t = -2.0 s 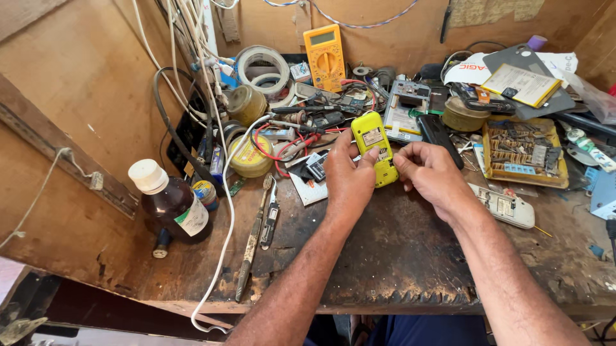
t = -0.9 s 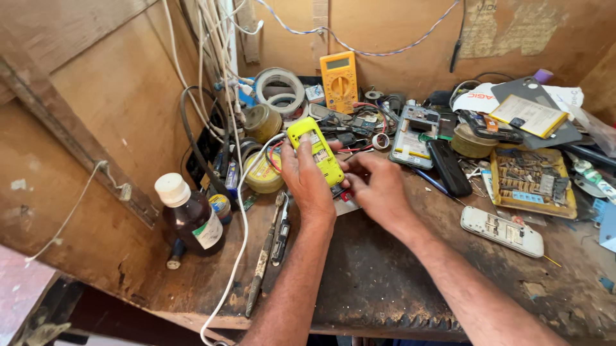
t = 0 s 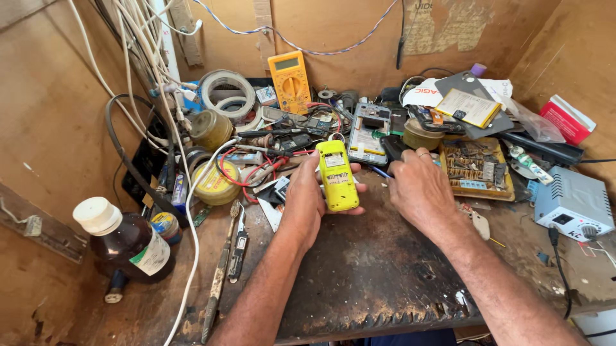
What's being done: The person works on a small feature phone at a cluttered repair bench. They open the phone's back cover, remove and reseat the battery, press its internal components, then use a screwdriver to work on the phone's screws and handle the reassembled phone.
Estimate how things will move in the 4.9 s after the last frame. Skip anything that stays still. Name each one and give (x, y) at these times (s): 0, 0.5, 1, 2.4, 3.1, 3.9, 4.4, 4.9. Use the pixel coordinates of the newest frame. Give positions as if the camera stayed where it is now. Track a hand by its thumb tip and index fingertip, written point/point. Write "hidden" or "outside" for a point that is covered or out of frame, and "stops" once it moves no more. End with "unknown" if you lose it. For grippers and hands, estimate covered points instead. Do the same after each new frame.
yellow feature phone: (337, 176) (341, 176) (339, 173) (348, 199) (348, 199) (347, 199) (349, 204) (351, 203)
blue screwdriver: (381, 173) (390, 174) (394, 168) (392, 144) (381, 146) (369, 154) (367, 157) (360, 159)
left hand: (313, 152)/(341, 151) (321, 160)/(341, 153) (339, 177)/(342, 151) (344, 173)/(362, 166) (342, 179)/(360, 160) (343, 176)/(360, 163) (358, 195)/(364, 173) (360, 193)/(364, 173)
right hand: (393, 181)/(397, 177) (396, 183)/(403, 177) (410, 181)/(409, 171) (389, 146)/(385, 143) (373, 150)/(405, 116) (363, 157)/(391, 125) (355, 164)/(378, 130) (358, 166)/(377, 126)

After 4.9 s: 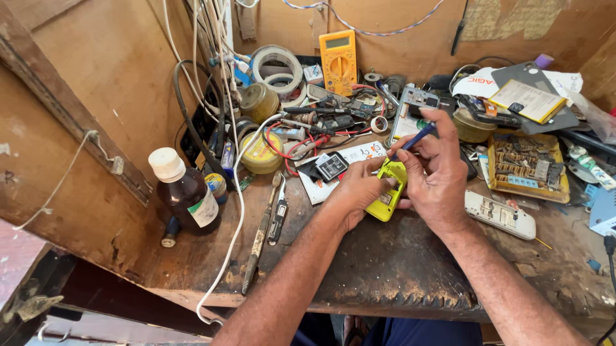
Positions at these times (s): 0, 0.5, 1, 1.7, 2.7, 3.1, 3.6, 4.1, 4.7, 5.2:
right hand: (401, 152)/(428, 112) (398, 148)/(426, 115) (392, 149)/(424, 112) (391, 156)/(421, 117) (396, 139)/(419, 105) (400, 134)/(418, 99) (400, 136)/(417, 105) (395, 133)/(418, 97) (399, 138)/(425, 96) (405, 143)/(416, 126)

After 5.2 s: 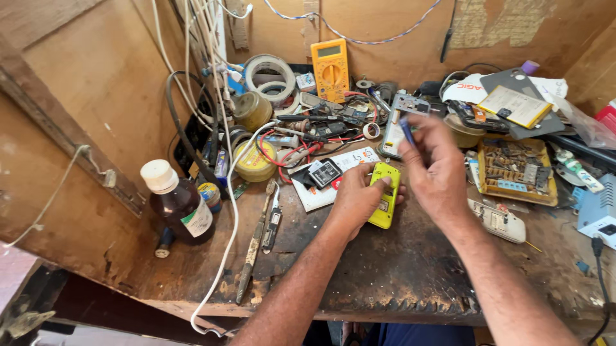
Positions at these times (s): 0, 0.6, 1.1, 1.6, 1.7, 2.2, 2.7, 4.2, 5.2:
blue screwdriver: (408, 136) (395, 161) (421, 160) (450, 159) (460, 152) (438, 123) (415, 138) (405, 140) (404, 138)
right hand: (397, 149)/(408, 131) (386, 173)/(388, 166) (408, 165)/(417, 161) (431, 157)/(436, 159) (439, 150)/(442, 157) (432, 119)/(438, 113) (408, 137)/(433, 108) (393, 151)/(418, 115) (389, 140)/(412, 104)

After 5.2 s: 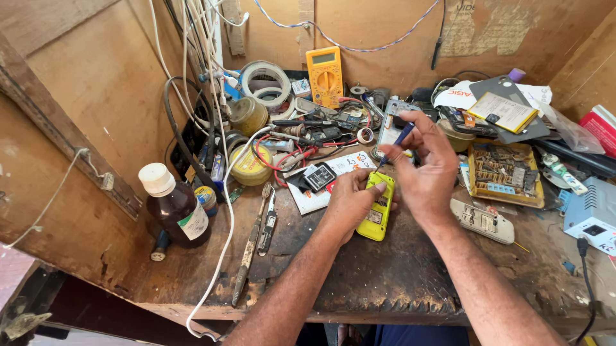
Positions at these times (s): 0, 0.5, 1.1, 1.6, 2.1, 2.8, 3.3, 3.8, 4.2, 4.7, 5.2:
blue screwdriver: (397, 143) (399, 143) (400, 143) (404, 144) (404, 144) (418, 142) (409, 148) (401, 150) (404, 147) stops
left hand: (384, 184)/(390, 178) (385, 184)/(391, 178) (386, 184)/(392, 177) (386, 184)/(392, 178) (385, 185)/(390, 180) (378, 180)/(382, 165) (378, 180)/(381, 165) (374, 180)/(378, 167) stops
right hand: (382, 146)/(404, 111) (392, 141)/(409, 108) (391, 144)/(410, 112) (400, 144)/(418, 109) (394, 151)/(420, 109) (408, 147)/(438, 111) (392, 152)/(419, 119) (393, 157)/(410, 122) (386, 155)/(411, 121) stops

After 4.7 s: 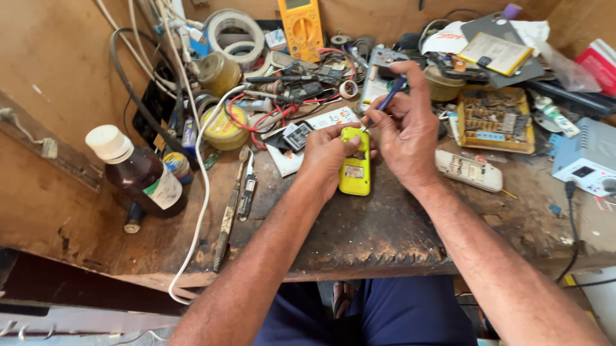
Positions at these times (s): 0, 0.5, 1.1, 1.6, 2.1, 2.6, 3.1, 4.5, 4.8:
yellow feature phone: (355, 161) (357, 163) (357, 166) (355, 164) (356, 163) (357, 164) (357, 164) (357, 161) (349, 142)
blue screwdriver: (387, 99) (389, 96) (388, 98) (386, 96) (388, 95) (389, 92) (388, 102) (410, 91) (431, 92)
left hand: (360, 139)/(364, 124) (359, 140)/(363, 125) (360, 142)/(362, 129) (356, 141)/(359, 127) (359, 140)/(361, 127) (360, 141)/(361, 127) (361, 141)/(362, 127) (362, 138)/(358, 124) (356, 121)/(353, 109)
right hand: (371, 110)/(397, 69) (367, 108)/(399, 69) (368, 107)/(396, 64) (372, 103)/(397, 60) (379, 106)/(403, 62) (374, 97)/(396, 60) (382, 92)/(397, 59) (409, 92)/(438, 50) (428, 93)/(463, 58)

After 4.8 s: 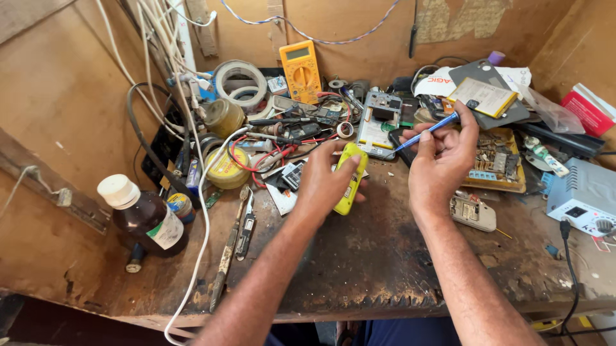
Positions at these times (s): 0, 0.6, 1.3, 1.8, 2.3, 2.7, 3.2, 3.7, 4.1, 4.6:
yellow feature phone: (349, 179) (350, 176) (351, 172) (373, 170) stops
blue screwdriver: (426, 132) (424, 140) (420, 142) (412, 136) (420, 139) (420, 139) (411, 149) (402, 160) (393, 169) (393, 169)
left hand: (356, 159)/(353, 147) (364, 180)/(371, 175) (341, 147)/(356, 134) (370, 158)/(363, 143) (371, 152)/(362, 147) (369, 153)/(351, 132) (366, 153)/(353, 134) (369, 152)/(356, 133) stops
right hand: (424, 132)/(455, 102) (430, 134)/(457, 111) (424, 135)/(443, 113) (410, 142)/(415, 125) (421, 146)/(422, 133) (421, 148)/(423, 136) (390, 181)/(387, 173) (392, 188)/(387, 174) stops

